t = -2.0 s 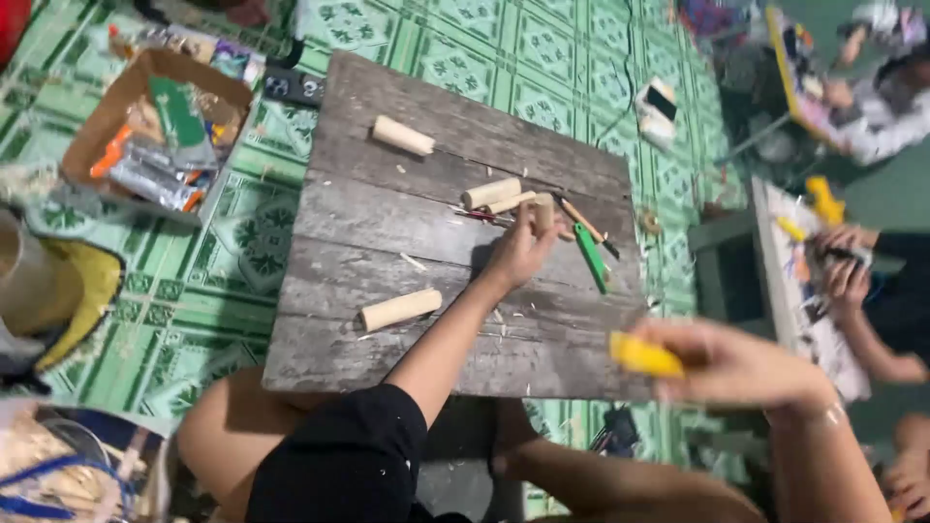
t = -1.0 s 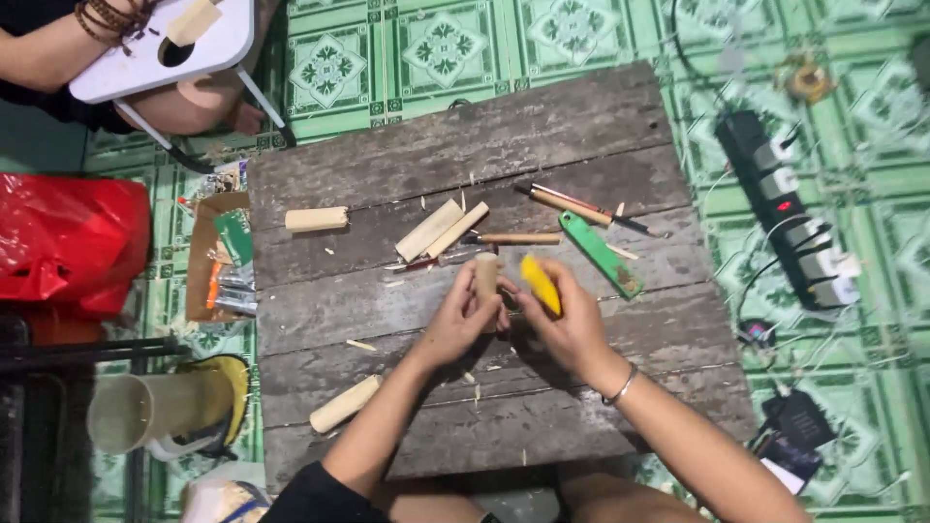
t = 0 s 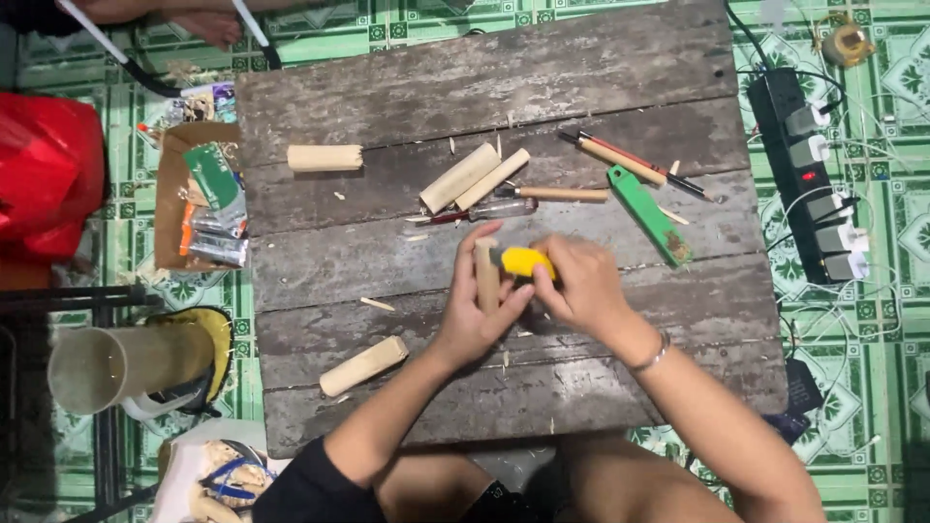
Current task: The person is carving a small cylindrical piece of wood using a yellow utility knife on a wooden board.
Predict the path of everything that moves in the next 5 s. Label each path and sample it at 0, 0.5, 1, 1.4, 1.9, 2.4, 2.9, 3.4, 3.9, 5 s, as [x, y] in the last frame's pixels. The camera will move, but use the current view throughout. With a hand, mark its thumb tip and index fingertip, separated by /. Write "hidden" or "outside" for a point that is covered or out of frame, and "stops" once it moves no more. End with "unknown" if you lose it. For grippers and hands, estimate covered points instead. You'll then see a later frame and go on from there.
cylindrical piece of wood: [487, 273] [489, 288] [497, 296] [493, 296] [498, 295] [502, 296] [497, 300] stops
yellow utility knife: [532, 264] [541, 290] [545, 301] [542, 295] [540, 308] [546, 308] [562, 287] [546, 305] [549, 305] [550, 294]
left hand: [528, 292]/[493, 224] [528, 306]/[505, 243] [533, 315]/[511, 244] [535, 314]/[508, 245] [537, 320]/[519, 247] [543, 326]/[517, 240] [546, 324]/[517, 247] [542, 322]/[520, 253] [540, 318]/[521, 260] [538, 308]/[516, 256]
right hand: [534, 270]/[537, 259] [538, 307]/[543, 275] [538, 317]/[538, 282] [537, 312]/[539, 277] [534, 320]/[536, 293] [538, 322]/[536, 295] [552, 303]/[556, 274] [541, 318]/[540, 293] [544, 318]/[542, 288] [546, 307]/[545, 278]

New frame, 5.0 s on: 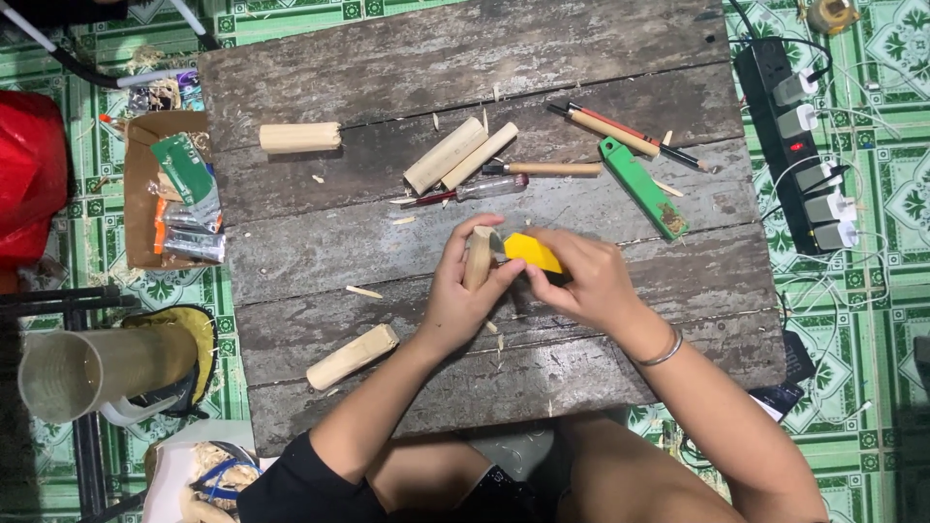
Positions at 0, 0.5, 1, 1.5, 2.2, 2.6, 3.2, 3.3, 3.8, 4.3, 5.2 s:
cylindrical piece of wood: [478, 257] [480, 257] [486, 256] [506, 242] [504, 244] [506, 248] [501, 254] [496, 250] [499, 249] stops
yellow utility knife: [533, 253] [536, 251] [548, 232] [540, 241] [539, 261] stops
left hand: [521, 264]/[498, 214] [519, 262]/[503, 214] [524, 274]/[485, 195] [519, 278]/[492, 208] [527, 277]/[500, 205] [526, 280]/[503, 208] [520, 279]/[499, 219] [517, 275]/[491, 213] [522, 274]/[501, 215] [529, 278]/[507, 209] [526, 281]/[506, 219]
right hand: [530, 266]/[528, 237] [531, 264]/[532, 236] [547, 247]/[547, 219] [557, 225]/[561, 248] [548, 238]/[570, 264] [546, 241]/[570, 263] [552, 238]/[575, 269] stops

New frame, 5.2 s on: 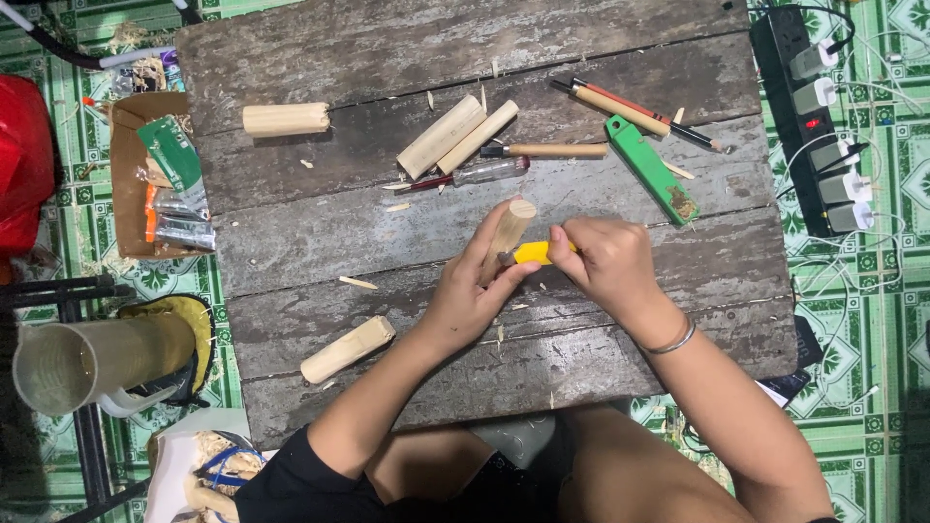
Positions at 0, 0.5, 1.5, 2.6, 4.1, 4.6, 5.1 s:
cylindrical piece of wood: [506, 240] [502, 239] [503, 245] [475, 234] [494, 229] stops
yellow utility knife: [539, 251] [537, 252] [538, 254] [573, 208] [535, 245] [542, 240] [548, 225]
left hand: [527, 272]/[505, 207] [531, 268]/[503, 199] [528, 272]/[507, 208] [481, 241]/[470, 199] [473, 228]/[493, 159] [483, 227]/[500, 162] [517, 240]/[501, 178]
right hand: [552, 227]/[582, 259] [547, 227]/[578, 261] [551, 226]/[580, 262] [527, 281]/[546, 184] [536, 256]/[535, 227] [544, 251]/[541, 218] [547, 237]/[550, 204]

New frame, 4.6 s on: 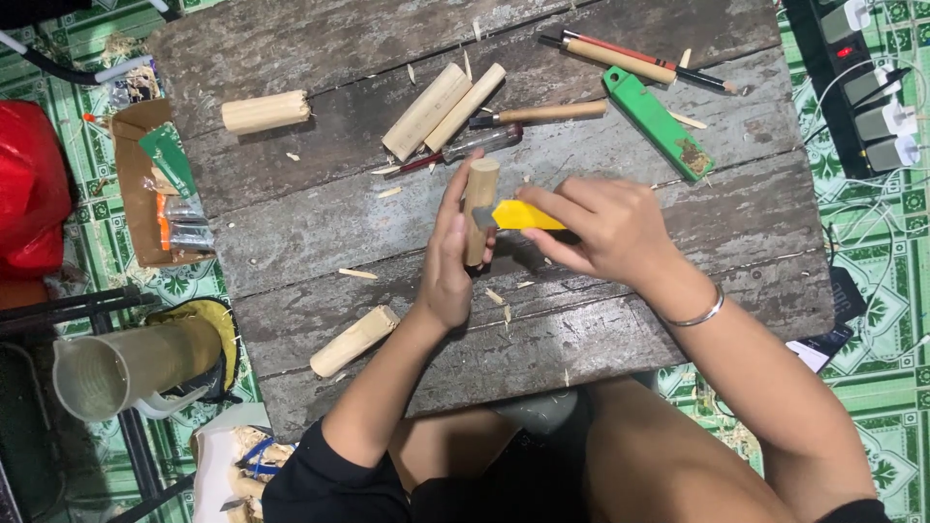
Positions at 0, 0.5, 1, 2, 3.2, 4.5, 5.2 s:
left hand: [457, 211]/[473, 137] [498, 219]/[477, 154] [517, 233]/[492, 171] [528, 237]/[484, 167] [518, 232]/[483, 171] stops

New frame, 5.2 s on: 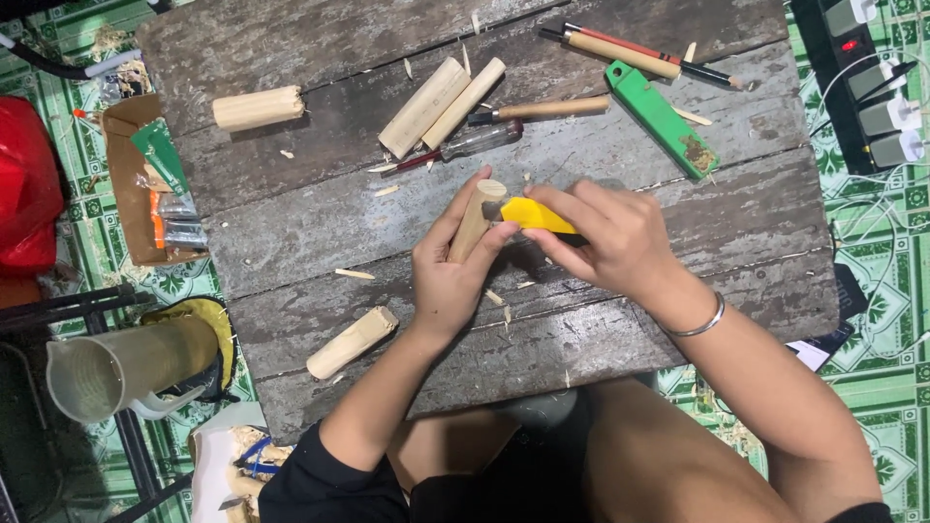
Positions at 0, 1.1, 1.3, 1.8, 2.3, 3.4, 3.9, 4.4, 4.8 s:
cylindrical piece of wood: [477, 221] [474, 225] [477, 224] [475, 226] [474, 226] [436, 216] [461, 212] [512, 205] [518, 211]
yellow utility knife: [538, 216] [536, 216] [538, 217] [540, 219] [537, 221] hidden [551, 477] [659, 238] [665, 476]
left hand: [516, 229]/[485, 172] [510, 227]/[487, 174] [512, 231]/[486, 169] [514, 229]/[487, 172] [518, 231]/[487, 171] [421, 209]/[432, 152] [452, 216]/[412, 155] [495, 231]/[485, 185] [506, 224]/[496, 176]

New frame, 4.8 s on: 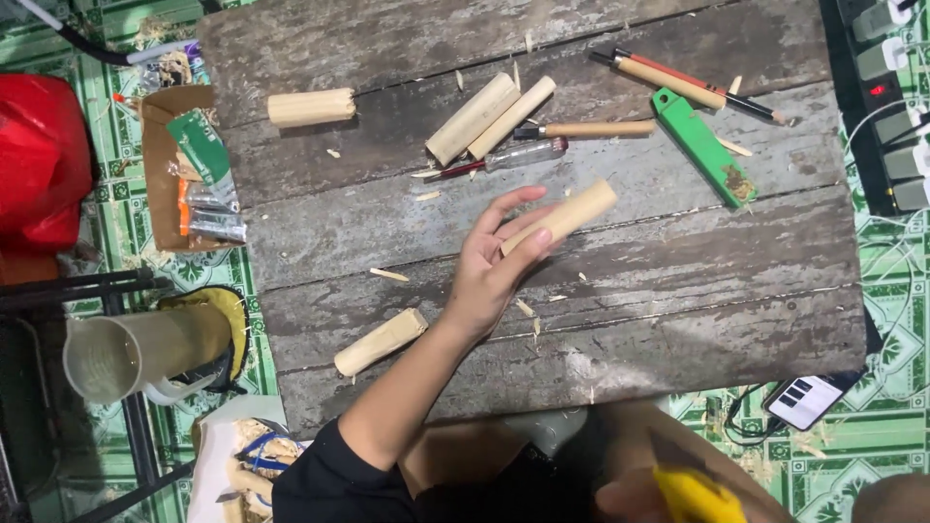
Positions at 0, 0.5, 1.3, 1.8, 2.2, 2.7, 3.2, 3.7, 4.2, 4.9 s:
cylindrical piece of wood: [559, 219] [558, 205] [533, 218] [534, 226] [536, 228] [484, 247] [500, 240] [522, 221] [530, 214] [530, 206]
yellow utility knife: [695, 491] [743, 495] [579, 244] [583, 246] [585, 248] [561, 268] [576, 260] [589, 259] [593, 254] [594, 248]
left hand: [549, 232]/[538, 184] [538, 226]/[542, 173] [544, 261]/[529, 187] [563, 265]/[529, 175] [564, 265]/[533, 175] [519, 287]/[475, 210] [526, 271]/[506, 204] [554, 271]/[535, 195] [559, 264]/[542, 190] [562, 258]/[543, 185]
right hand: [704, 516]/[648, 475] outside/[644, 457] [570, 259]/[574, 222] [578, 260]/[582, 225] [579, 261]/[583, 228] [562, 283]/[558, 248] [570, 268]/[582, 233] [866, 376]/[916, 359] [810, 376]/[822, 372] [814, 384]/[823, 363]

